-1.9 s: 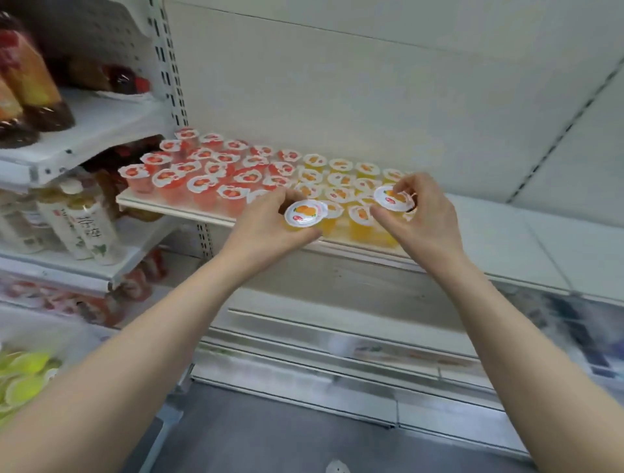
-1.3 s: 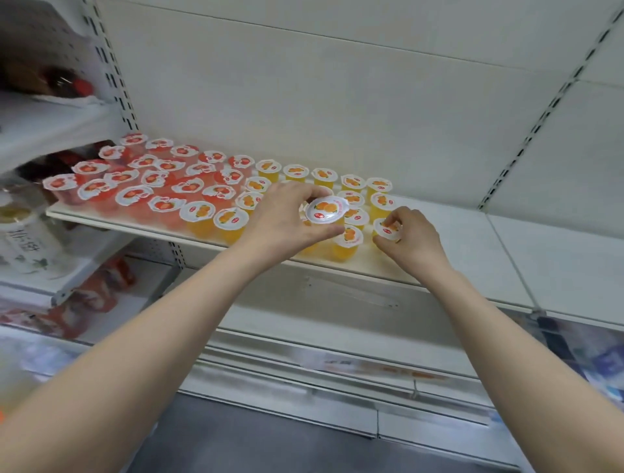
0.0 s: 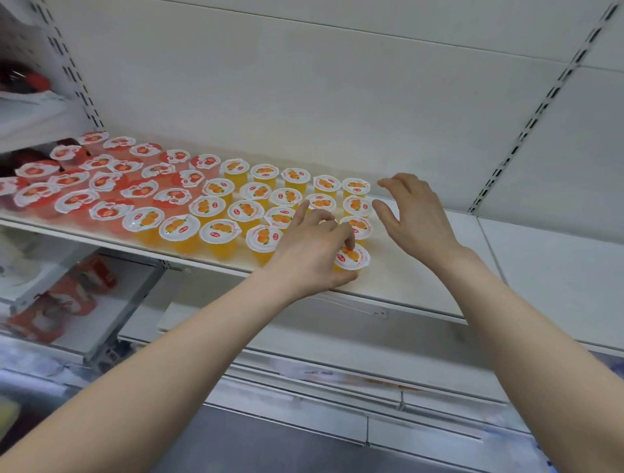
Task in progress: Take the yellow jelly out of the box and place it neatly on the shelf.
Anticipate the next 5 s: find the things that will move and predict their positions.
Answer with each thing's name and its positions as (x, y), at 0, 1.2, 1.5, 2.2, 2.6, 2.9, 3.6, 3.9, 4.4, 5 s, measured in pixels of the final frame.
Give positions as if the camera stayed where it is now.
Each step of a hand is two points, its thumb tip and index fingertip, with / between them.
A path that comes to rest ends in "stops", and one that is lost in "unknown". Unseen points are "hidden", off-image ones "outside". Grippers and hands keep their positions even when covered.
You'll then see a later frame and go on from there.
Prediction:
orange-yellow jelly cup: hidden hidden hidden (2, 415) outside outside outside outside outside outside
left hand: (358, 271)/(349, 246) outside outside outside outside outside outside outside outside outside
right hand: (379, 203)/(384, 186) outside/(3, 229) outside outside outside outside outside outside outside outside

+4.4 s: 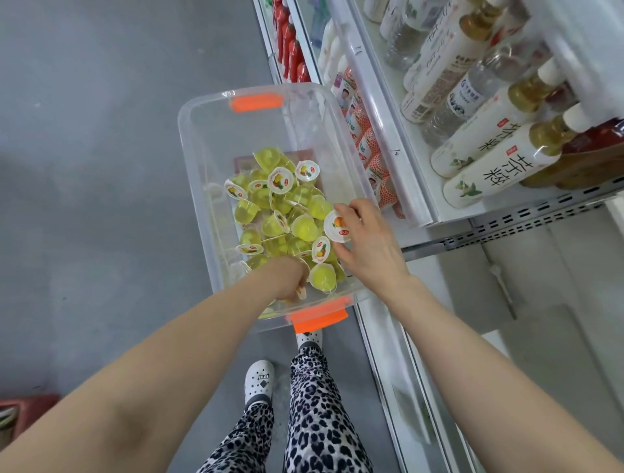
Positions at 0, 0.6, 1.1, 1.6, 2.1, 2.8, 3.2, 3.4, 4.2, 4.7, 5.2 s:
orange-yellow jelly cup: (337, 226) (394, 244) outside hidden hidden outside outside outside outside outside hidden
orange-yellow jelly cup: (300, 290) (303, 269) outside hidden hidden hidden hidden hidden hidden hidden hidden
left hand: (297, 294)/(302, 281) (308, 273)/(313, 228) outside unknown
right hand: (339, 244)/(341, 209) (382, 264)/(396, 215) outside unknown

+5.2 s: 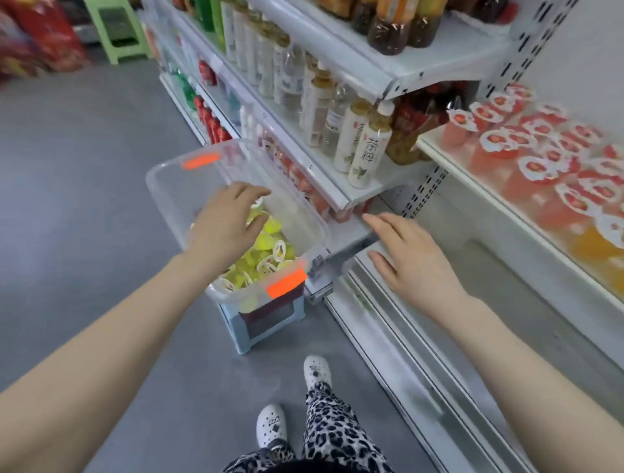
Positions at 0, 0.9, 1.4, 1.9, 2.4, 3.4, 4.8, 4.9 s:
yellow-green pineapple jelly cup: hidden (277, 252) (277, 226) (277, 226) (333, 209) outside outside outside
yellow-green pineapple jelly cup: hidden (228, 202) (239, 201) (239, 209) (275, 205) outside outside outside
left hand: (263, 217)/(264, 195) (226, 266)/(231, 250) (230, 212)/(232, 191) (243, 223)/(232, 204) (287, 219)/(273, 198) outside outside outside
right hand: (375, 250)/(372, 217) (287, 250)/(276, 243) (287, 239)/(275, 217) (288, 238)/(278, 214) (326, 223)/(332, 194) outside outside outside

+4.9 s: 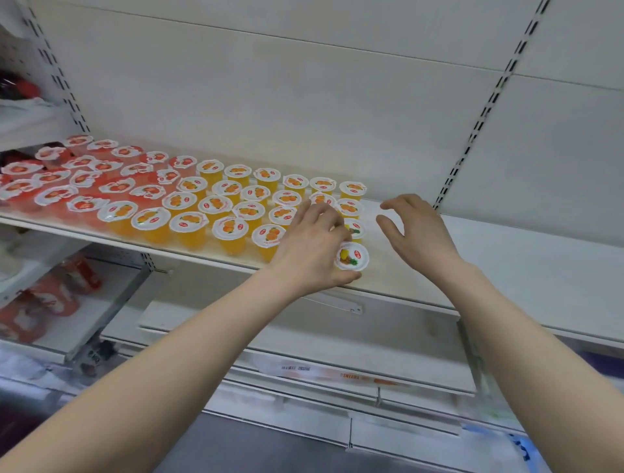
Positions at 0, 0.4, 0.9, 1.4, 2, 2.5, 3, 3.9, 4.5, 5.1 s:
left hand: (358, 274)/(343, 241) (359, 269)/(345, 235) (272, 222)/(259, 193) outside outside outside outside outside outside outside
right hand: (382, 217)/(385, 208) (379, 208)/(380, 196) (305, 193)/(308, 167) (74, 218)/(91, 188) outside outside outside outside outside outside

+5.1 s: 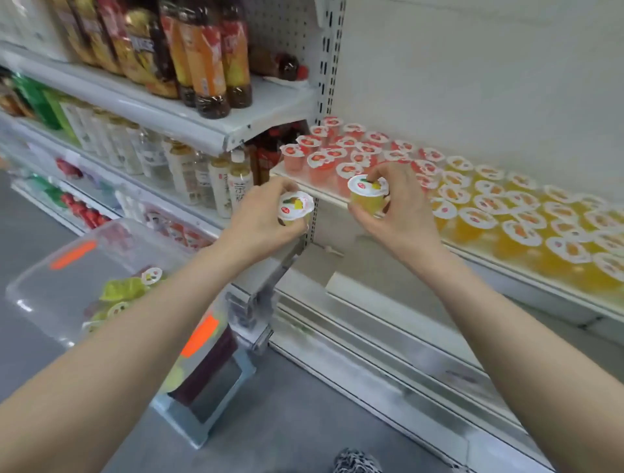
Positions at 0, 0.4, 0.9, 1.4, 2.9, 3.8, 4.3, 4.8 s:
yellow-green pineapple jelly cup: (369, 191) (599, 180) outside outside outside stops
yellow-green pineapple jelly cup: (294, 207) (492, 180) outside outside outside stops
left hand: (305, 221)/(297, 190) (513, 195)/(491, 161) outside outside outside (379, 189)/(371, 158) (185, 262)/(174, 237) (109, 328)/(104, 319)
right hand: (355, 202)/(369, 181) (575, 190)/(600, 167) outside outside outside (431, 192)/(432, 165) (246, 252)/(239, 229) (184, 300)/(166, 287)

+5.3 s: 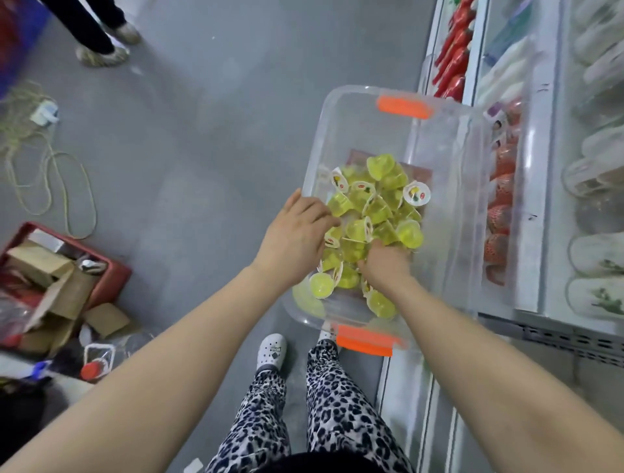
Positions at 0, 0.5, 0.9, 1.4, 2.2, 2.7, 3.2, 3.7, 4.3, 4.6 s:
yellow-green pineapple jelly cup: (359, 252) (410, 243) (411, 239) (425, 257) outside hidden hidden hidden hidden hidden
yellow-green pineapple jelly cup: hidden (370, 232) (368, 234) (378, 229) outside hidden hidden hidden hidden hidden
left hand: (316, 232)/(334, 226) (355, 238)/(369, 215) (367, 250)/(365, 215) (380, 248)/(376, 212) outside unknown
right hand: (363, 260)/(379, 250) (403, 256)/(413, 231) (406, 253)/(411, 230) (418, 266)/(431, 238) outside unknown

